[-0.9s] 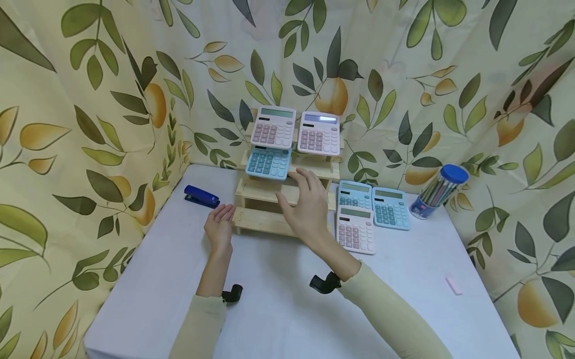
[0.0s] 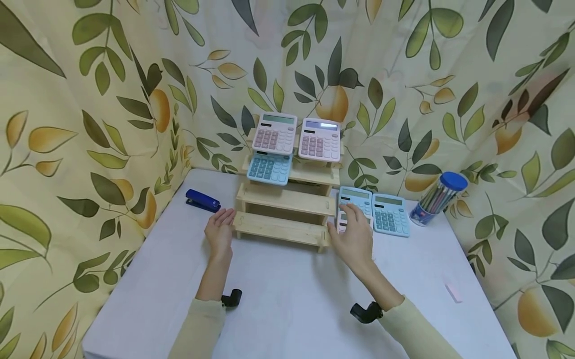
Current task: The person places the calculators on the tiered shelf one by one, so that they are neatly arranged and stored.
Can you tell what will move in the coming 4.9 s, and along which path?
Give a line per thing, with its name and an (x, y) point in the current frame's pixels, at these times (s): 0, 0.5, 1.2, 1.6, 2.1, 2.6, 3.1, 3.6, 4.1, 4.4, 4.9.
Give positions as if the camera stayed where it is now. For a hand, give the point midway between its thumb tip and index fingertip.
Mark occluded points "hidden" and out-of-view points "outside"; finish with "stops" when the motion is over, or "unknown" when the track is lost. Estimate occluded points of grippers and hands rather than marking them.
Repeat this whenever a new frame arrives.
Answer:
pink calculator: (354, 231) (354, 231) (352, 233) (353, 233) (357, 229) (360, 221) (361, 212) (352, 201) (345, 194) (340, 192) (331, 188)
right hand: (345, 214) (361, 229) (355, 236) (357, 234) (359, 232) (362, 226) (363, 217) (356, 206) (349, 200) (345, 198) (335, 195)

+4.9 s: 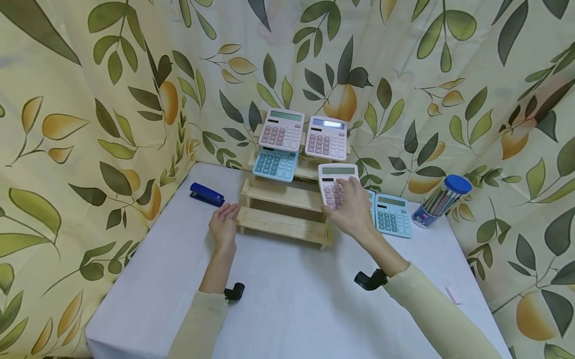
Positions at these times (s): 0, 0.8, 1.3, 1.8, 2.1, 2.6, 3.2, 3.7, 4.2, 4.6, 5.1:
pink calculator: (340, 186) (328, 181) (323, 177) (320, 176) (321, 175) (318, 174) stops
right hand: (340, 194) (329, 187) (321, 183) (315, 179) (314, 178) (313, 174) (313, 173) (314, 179) (314, 177) (319, 179) (340, 185)

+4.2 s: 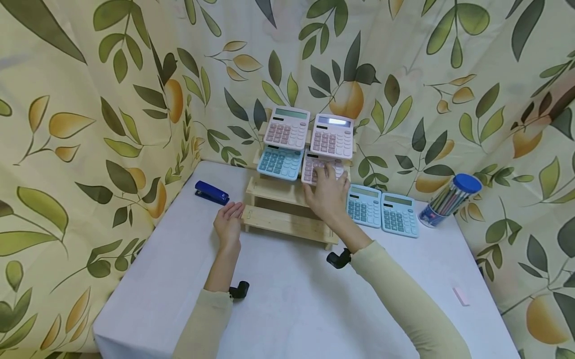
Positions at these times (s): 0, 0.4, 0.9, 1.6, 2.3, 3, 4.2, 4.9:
right hand: (320, 176) (324, 178) (346, 184) (383, 200) (405, 215) (404, 223) (408, 220) (406, 218)

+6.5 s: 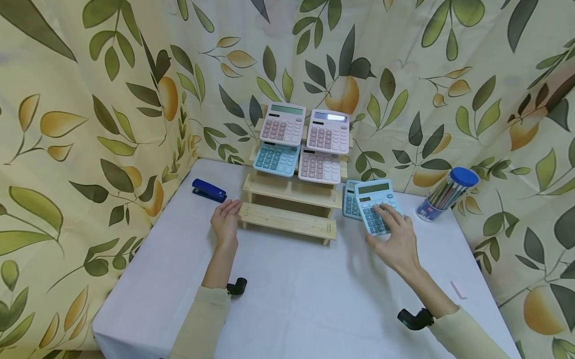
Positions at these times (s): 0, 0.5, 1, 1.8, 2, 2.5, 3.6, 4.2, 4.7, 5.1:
light blue calculator: (377, 206) (371, 212) (357, 214) (335, 211) (330, 210) (322, 206) (306, 201) (298, 198) (291, 195) (288, 193)
right hand: (381, 220) (375, 228) (363, 230) (342, 228) (337, 226) (330, 221) (313, 215) (304, 212) (294, 209) (291, 205)

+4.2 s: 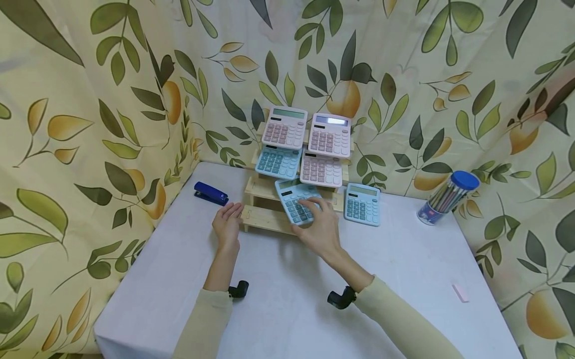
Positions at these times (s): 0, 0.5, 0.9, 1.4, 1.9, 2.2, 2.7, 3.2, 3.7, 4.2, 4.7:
light blue calculator: (299, 200) (293, 198) (289, 196) (284, 193) (278, 192) (277, 192) stops
right hand: (306, 214) (296, 212) (293, 208) (285, 207) (279, 207) (276, 209) (274, 210) (290, 208) (318, 209) (341, 208) (361, 202)

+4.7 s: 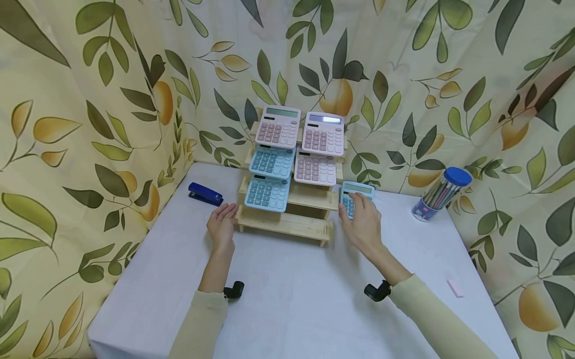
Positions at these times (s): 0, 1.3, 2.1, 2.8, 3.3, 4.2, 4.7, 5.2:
right hand: (356, 200) (357, 203) (358, 202) (359, 201) (360, 204) (365, 209) stops

